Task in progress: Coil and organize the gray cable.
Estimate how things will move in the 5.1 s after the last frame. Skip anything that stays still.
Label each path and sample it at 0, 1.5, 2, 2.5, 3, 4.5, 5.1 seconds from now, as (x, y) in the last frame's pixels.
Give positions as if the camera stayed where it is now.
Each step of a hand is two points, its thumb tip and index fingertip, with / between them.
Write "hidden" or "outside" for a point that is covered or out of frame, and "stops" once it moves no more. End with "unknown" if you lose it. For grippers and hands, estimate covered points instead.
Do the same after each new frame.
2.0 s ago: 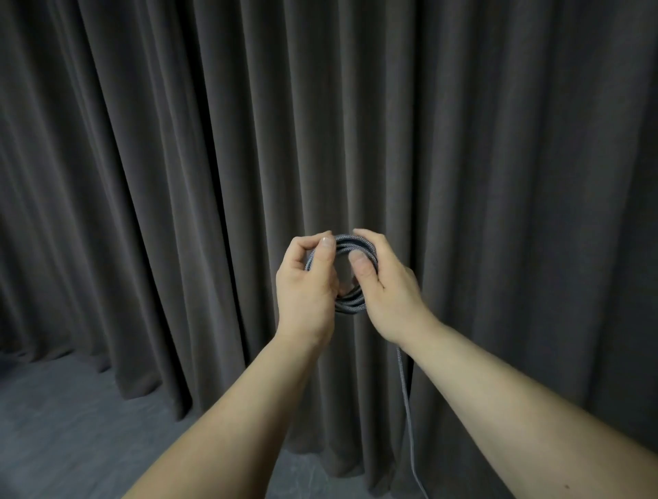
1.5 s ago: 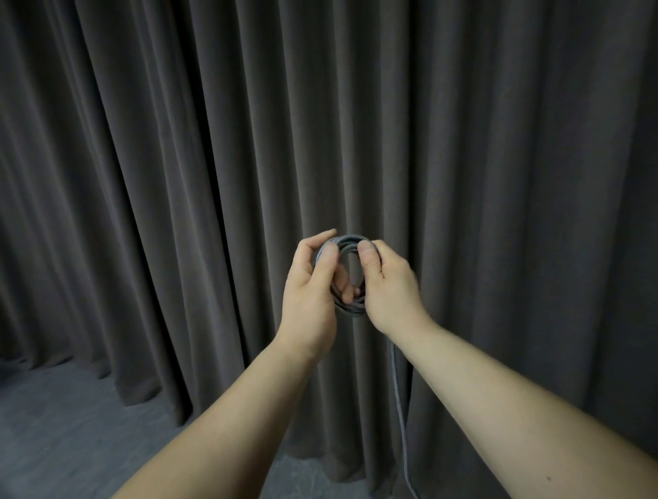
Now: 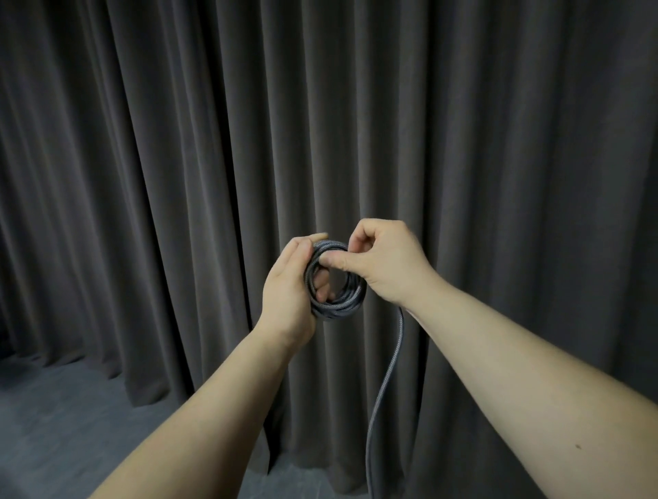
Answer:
gray braided cable: (336, 279) (344, 283) (338, 273) (333, 274) (337, 277) (337, 283) (345, 289)
left hand: (306, 242)/(329, 241) (336, 242)/(337, 246) (316, 240)/(323, 237) (323, 241)/(318, 237) (333, 255)/(321, 238) (322, 244)/(322, 242) (335, 264)/(327, 252)
right hand: (317, 256)/(354, 258) (337, 244)/(353, 250) (359, 252)/(350, 241) (329, 300)/(345, 225) (323, 316)/(342, 233) (359, 265)/(361, 258) (328, 331)/(347, 250)

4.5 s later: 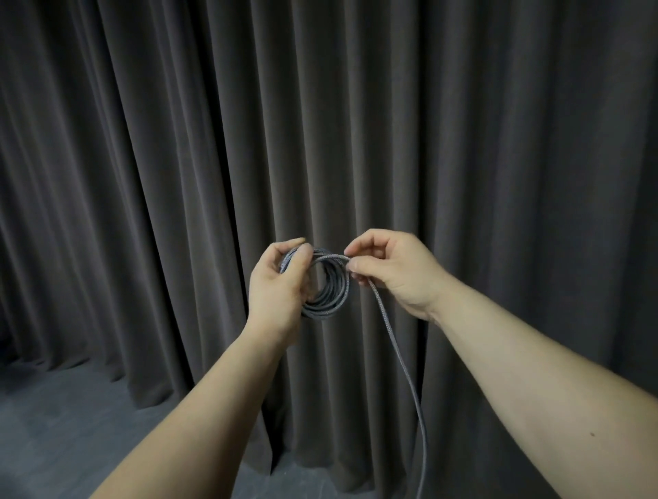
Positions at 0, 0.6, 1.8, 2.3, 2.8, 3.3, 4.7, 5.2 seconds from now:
gray braided cable: (323, 283) (330, 289) (364, 379) (395, 379) (421, 383) (372, 350) (306, 388) (315, 373)
left hand: (308, 245)/(307, 243) (320, 265)/(312, 253) (339, 335)/(351, 345) (369, 341)/(378, 351) (390, 341)/(400, 350) (357, 320)/(350, 320) (296, 363)/(295, 348) (310, 350)/(304, 336)
right hand: (345, 265)/(346, 258) (313, 332)/(333, 250) (377, 364)/(373, 353) (395, 394)/(397, 336) (413, 428)/(415, 339) (420, 408)/(409, 362) (326, 351)/(319, 352) (328, 350)/(332, 331)

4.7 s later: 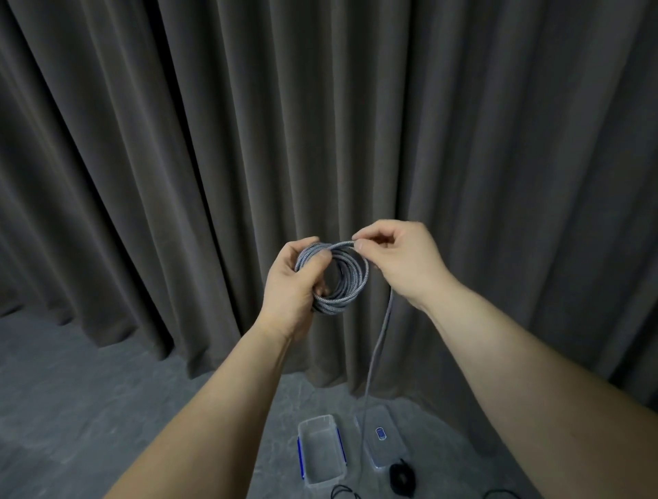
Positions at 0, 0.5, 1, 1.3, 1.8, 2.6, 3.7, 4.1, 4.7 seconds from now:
gray braided cable: (337, 278) (340, 266) (331, 261) (332, 262) (357, 262) (360, 246) (352, 252) (351, 244) (364, 238)
left hand: (327, 254)/(319, 242) (336, 243)/(324, 232) (312, 235)/(303, 231) (314, 236)/(307, 233) (356, 235)/(339, 227) (356, 229)/(348, 231) (343, 224)/(338, 225) (342, 221)/(338, 217) (347, 204)/(353, 222)
right hand: (354, 242)/(350, 242) (353, 243)/(351, 226) (335, 268)/(346, 234) (337, 268)/(349, 234) (392, 230)/(367, 240) (388, 225)/(370, 237) (342, 283)/(363, 220) (358, 220)/(353, 205) (368, 232)/(374, 201)

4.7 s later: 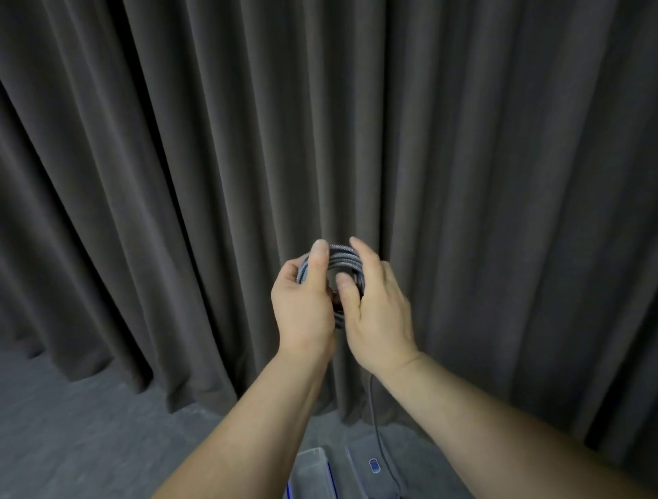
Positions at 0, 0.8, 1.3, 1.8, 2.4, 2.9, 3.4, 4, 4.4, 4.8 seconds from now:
gray braided cable: (337, 278) (318, 265) (239, 265) (285, 298) (322, 307) (319, 290) (317, 288) (310, 285) (303, 286) (253, 264)
left hand: (318, 242)/(325, 261) (315, 246)/(305, 233) (214, 241)/(207, 238) (271, 254)/(278, 253) (329, 285)/(315, 261) (316, 260)/(310, 247) (317, 263)/(312, 245) (314, 266)/(306, 238) (299, 259)/(294, 239) (238, 227)/(232, 218)
right hand: (341, 273)/(348, 235) (329, 255)/(326, 236) (354, 307)/(356, 308) (289, 286)/(276, 284) (330, 278)/(329, 274) (297, 310)/(323, 239) (300, 337)/(324, 240) (296, 334)/(312, 236) (284, 335)/(300, 244) (324, 333)/(315, 294)

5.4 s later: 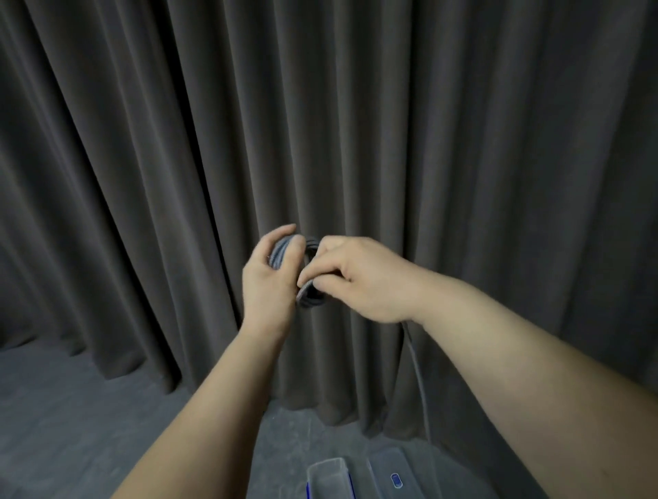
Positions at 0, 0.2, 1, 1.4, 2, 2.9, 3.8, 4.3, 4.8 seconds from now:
gray braided cable: (305, 270) (327, 286) (346, 285) (300, 263) (304, 265) (347, 295) (298, 273) (294, 275) (308, 278)
left hand: (293, 237)/(296, 228) (283, 240)/(322, 239) (341, 252)/(338, 239) (272, 237)/(275, 230) (290, 240)/(288, 232) (328, 245)/(344, 252) (259, 245)/(274, 242) (258, 249)/(271, 243) (277, 248)/(291, 243)
right hand: (310, 276)/(290, 283) (307, 270)/(323, 263) (354, 247)/(366, 255) (373, 262)/(390, 281) (317, 287)/(295, 291) (351, 250)/(364, 253) (364, 295)/(367, 294) (385, 299)/(377, 293) (369, 271)/(373, 285)

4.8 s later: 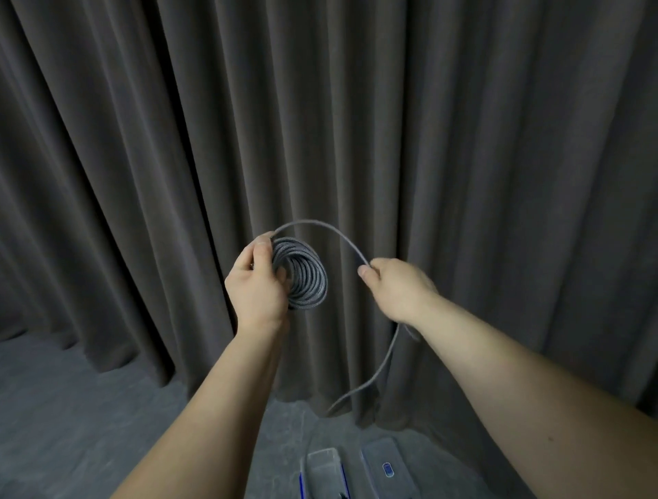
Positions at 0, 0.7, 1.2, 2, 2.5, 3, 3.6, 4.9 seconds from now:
gray braided cable: (297, 273) (323, 274) (325, 274) (317, 276) (319, 277) (315, 272) (300, 261) (323, 289)
left hand: (265, 241)/(280, 236) (303, 235)/(321, 233) (330, 243)/(327, 231) (319, 248)/(312, 239) (327, 252)/(320, 241) (311, 254)/(307, 223) (284, 233)/(285, 218) (321, 260)/(327, 247)
right hand: (359, 265)/(364, 279) (312, 321)/(313, 226) (314, 326)/(323, 215) (319, 338)/(318, 225) (319, 323)/(314, 228) (307, 318)/(313, 220) (306, 310)/(324, 209) (307, 274)/(336, 271)

